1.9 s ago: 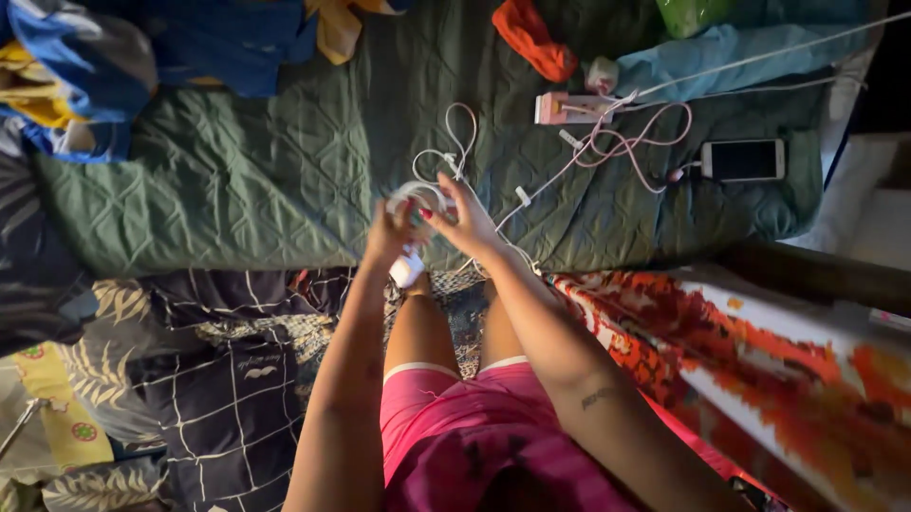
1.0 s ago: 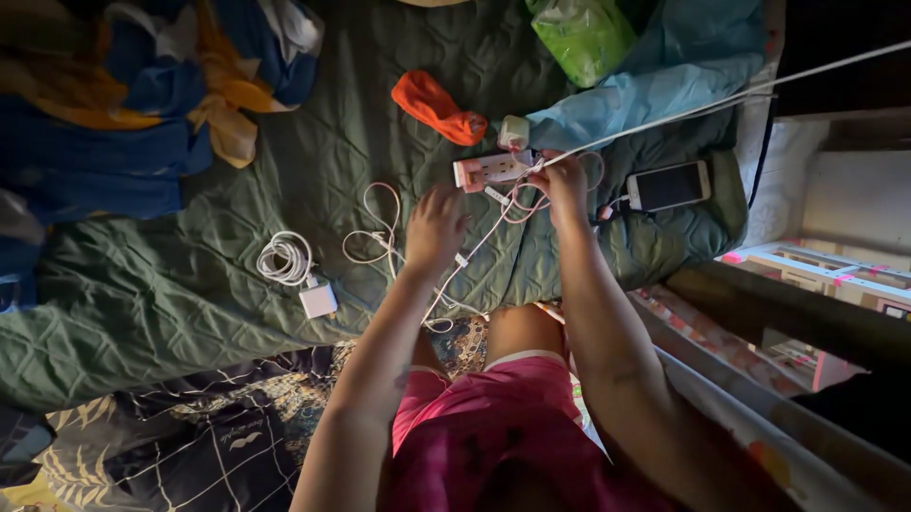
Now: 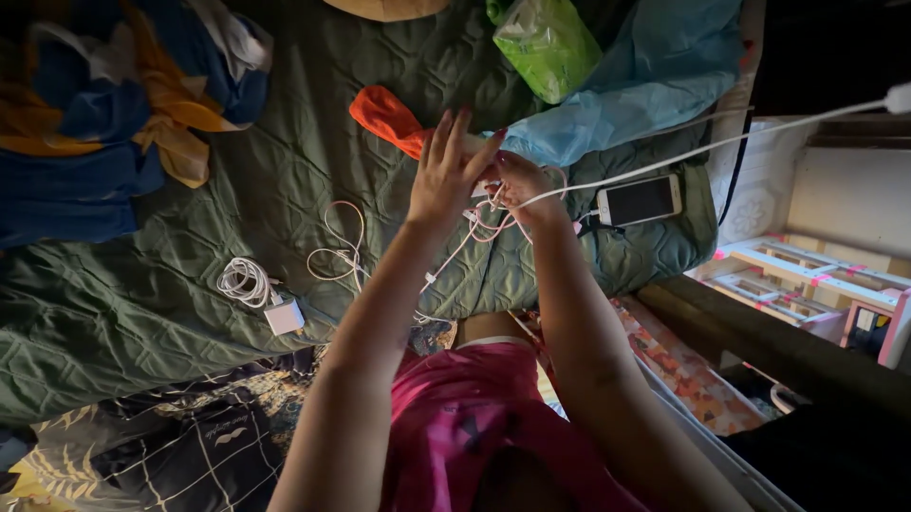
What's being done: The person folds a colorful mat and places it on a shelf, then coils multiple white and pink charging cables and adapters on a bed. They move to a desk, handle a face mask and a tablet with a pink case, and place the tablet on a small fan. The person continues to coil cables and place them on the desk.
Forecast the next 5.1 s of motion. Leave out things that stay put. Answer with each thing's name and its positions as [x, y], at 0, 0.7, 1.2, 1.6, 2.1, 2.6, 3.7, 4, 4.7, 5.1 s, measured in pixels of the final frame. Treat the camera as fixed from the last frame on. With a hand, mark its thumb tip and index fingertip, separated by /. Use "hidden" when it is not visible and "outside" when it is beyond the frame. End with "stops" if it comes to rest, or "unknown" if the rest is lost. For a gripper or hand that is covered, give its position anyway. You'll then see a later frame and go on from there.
white and pink charger with pale pink cable: [477, 146] [523, 168] [535, 186] [552, 199] [495, 247] [497, 248] [484, 265] [490, 257] stops
pink charger with pink cable: [487, 220] [494, 219] [491, 222] [493, 244] [481, 254] [478, 246] [446, 224] [457, 231] [483, 235] [521, 258]
white power strip: [484, 185] [480, 199] [480, 199] [480, 199] [478, 203] [496, 191] [467, 209] [470, 207] [501, 191] [438, 147]
left hand: [474, 163]/[491, 129] [519, 185]/[536, 142] [486, 187]/[485, 172] [491, 223]/[495, 213] [487, 232]/[515, 219] [485, 186]/[496, 157] [441, 247]/[424, 201] [431, 231]/[435, 201] [465, 194]/[458, 195] [434, 175]/[397, 151]
right hand: [504, 155]/[487, 156] [522, 198]/[543, 152] [534, 214]/[566, 185] [529, 217]/[567, 188] [498, 226]/[495, 223] [529, 219]/[498, 225] [511, 283]/[502, 282] [500, 258]/[523, 244] [487, 242]/[495, 221] [551, 250]/[562, 238]

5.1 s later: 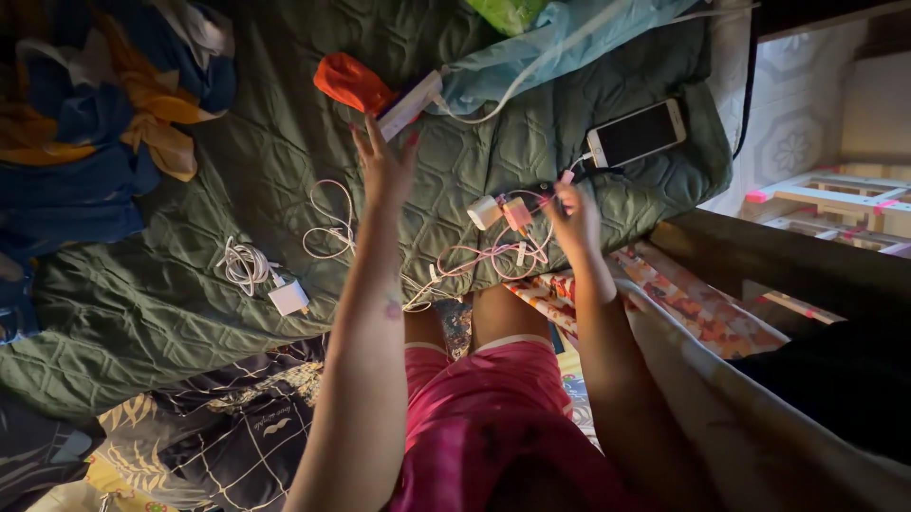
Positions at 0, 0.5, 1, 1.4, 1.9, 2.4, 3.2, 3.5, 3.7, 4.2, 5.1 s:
white and pink charger with pale pink cable: [484, 213] [467, 221] [328, 360] [395, 499] outside outside outside outside outside outside outside
pink charger with pink cable: [517, 215] [547, 202] [500, 195] [500, 195] [500, 195] [529, 238] [369, 204] [421, 352] stops
left hand: [410, 136]/[370, 116] [462, 220]/[452, 207] [341, 356]/[308, 337] [421, 493]/[381, 468] [564, 511]/[565, 500] [541, 371]/[538, 357] [338, 411]/[334, 394] outside/[410, 505] outside outside [432, 472]/[425, 464]
right hand: [546, 202]/[558, 188] [532, 212]/[546, 207] [449, 256]/[449, 242] [448, 396]/[428, 395] outside outside outside outside outside/[570, 482] outside/[594, 503] outside

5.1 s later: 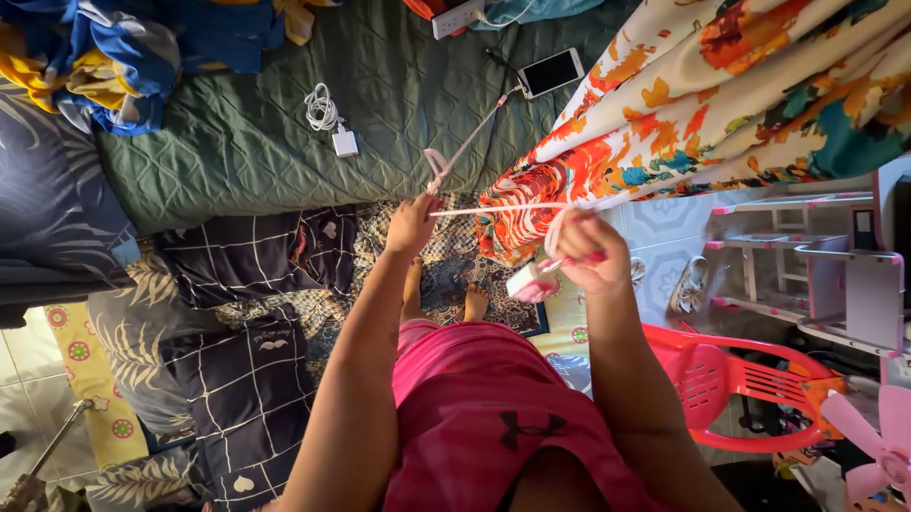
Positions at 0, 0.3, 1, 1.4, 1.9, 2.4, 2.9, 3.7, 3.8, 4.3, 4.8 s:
white and pink charger with pale pink cable: [541, 263] [555, 200] [532, 256] [527, 295] [500, 313] [455, 297] [418, 298] [431, 258] [437, 259] [440, 256] [430, 246]
left hand: [439, 207]/[435, 203] [461, 250]/[464, 242] [489, 297]/[498, 282] [486, 299]/[491, 289] [495, 331]/[491, 322] [409, 319]/[423, 297] [389, 292]/[400, 271] [396, 264]/[402, 251] [401, 260]/[406, 248] [402, 263]/[403, 242] [406, 250]/[408, 235]
right hand: [595, 215]/[572, 215] [614, 187]/[595, 161] [577, 226]/[547, 219] [562, 261]/[544, 289] [503, 322]/[493, 315] [454, 300]/[444, 308] [407, 302]/[395, 304] [418, 264]/[427, 259] [426, 260]/[431, 252] [441, 243]/[438, 245] [433, 237]/[428, 235]

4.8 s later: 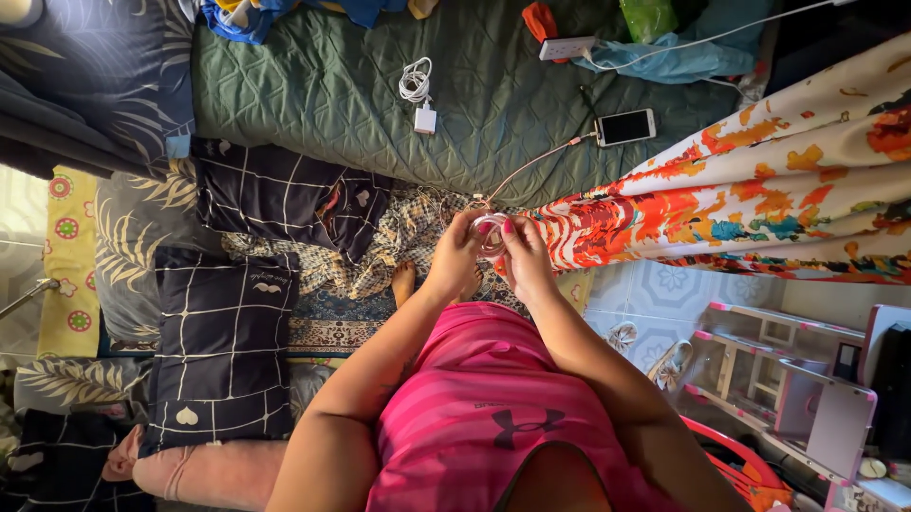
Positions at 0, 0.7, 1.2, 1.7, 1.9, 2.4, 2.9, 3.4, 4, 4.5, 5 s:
white and pink charger with pale pink cable: [488, 236] [473, 233] [473, 233] [485, 183] [482, 165] [468, 114] [470, 122] stops
pink charger with pink cable: [483, 201] [483, 201] [483, 201] [483, 201] [483, 201] [483, 201] [593, 131] [562, 147] [456, 233] [470, 287] [529, 291]
left hand: [484, 228]/[489, 215] [461, 226]/[458, 206] [466, 212]/[467, 188] [453, 203]/[453, 194] [458, 172]/[443, 148] [468, 135]/[464, 112] [584, 138]/[584, 132] [549, 156]/[548, 152] [355, 182]/[368, 190] [454, 285]/[448, 264] [543, 335]/[533, 332]
right hand: [510, 225]/[504, 222] [487, 221]/[479, 209] [492, 215]/[475, 211] [508, 174]/[499, 168] [505, 164]/[499, 162] [507, 149]/[515, 138] [593, 151]/[609, 136] [597, 147]/[617, 138] [479, 231]/[481, 228] [471, 284]/[464, 281] [570, 305]/[565, 259]

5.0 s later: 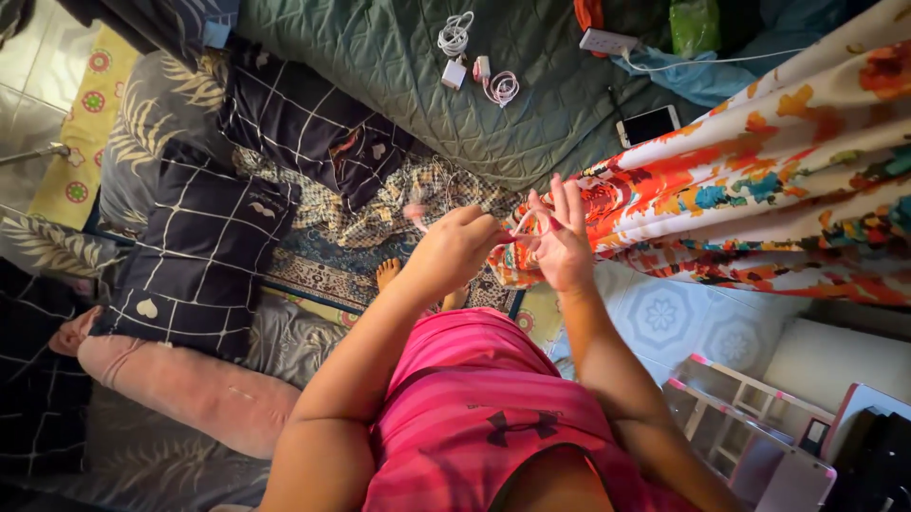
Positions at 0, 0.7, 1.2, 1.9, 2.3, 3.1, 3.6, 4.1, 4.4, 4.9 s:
pink charger with pink cable: [505, 235] [440, 235] [447, 238] [437, 241] [432, 223] [463, 251] [404, 186] [381, 273] [406, 203] [411, 216]
left hand: [501, 241]/[492, 236] [400, 240]/[401, 240] [438, 240]/[446, 232] [377, 198]/[386, 205] [359, 186]/[360, 178] [398, 196]/[404, 199] [455, 230]/[476, 203] [271, 167]/[279, 147] [240, 173]/[245, 169] [351, 150]/[367, 156]
right hand: [539, 232]/[546, 190] [464, 241]/[454, 213] [460, 239]/[456, 241] [524, 242]/[507, 256] [579, 218]/[557, 230] [618, 223]/[620, 216] [467, 250]/[473, 210] [484, 230]/[492, 239] [535, 231]/[535, 234] [397, 248]/[399, 222]

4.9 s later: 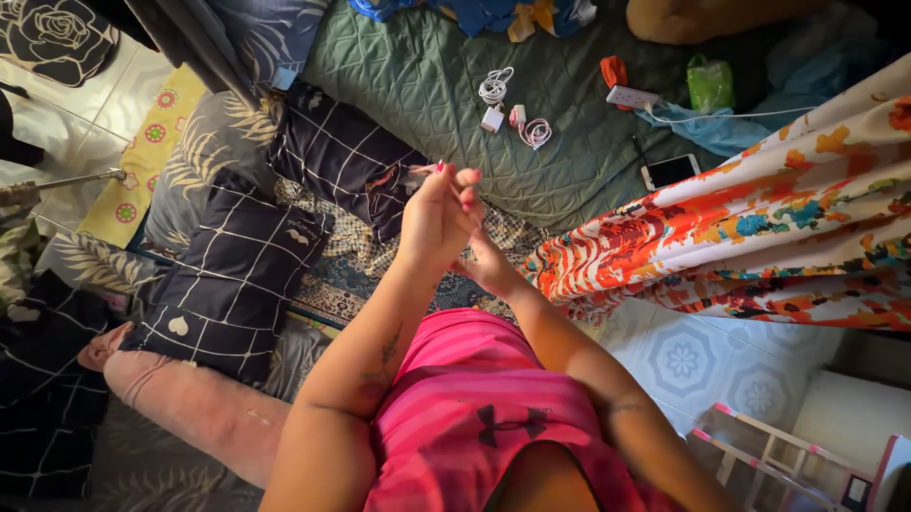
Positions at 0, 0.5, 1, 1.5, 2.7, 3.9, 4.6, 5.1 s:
pink charger with pink cable: [463, 235] [524, 295] [531, 277] [547, 282] [554, 265] [524, 223] [535, 247] [528, 237]
left hand: [434, 165]/[447, 171] [344, 177]/[324, 171] [492, 275]/[504, 264] [497, 251]/[513, 241] [525, 290]/[531, 283] [521, 211]/[530, 202] [532, 231]/[544, 241] [468, 246]/[476, 239]
right hand: [455, 260]/[455, 237] [525, 280]/[520, 289] [570, 236]/[554, 224] [590, 241]/[572, 234] [602, 241]/[578, 233] [544, 218]/[531, 218] [557, 210]/[546, 211] [553, 226]/[543, 220]

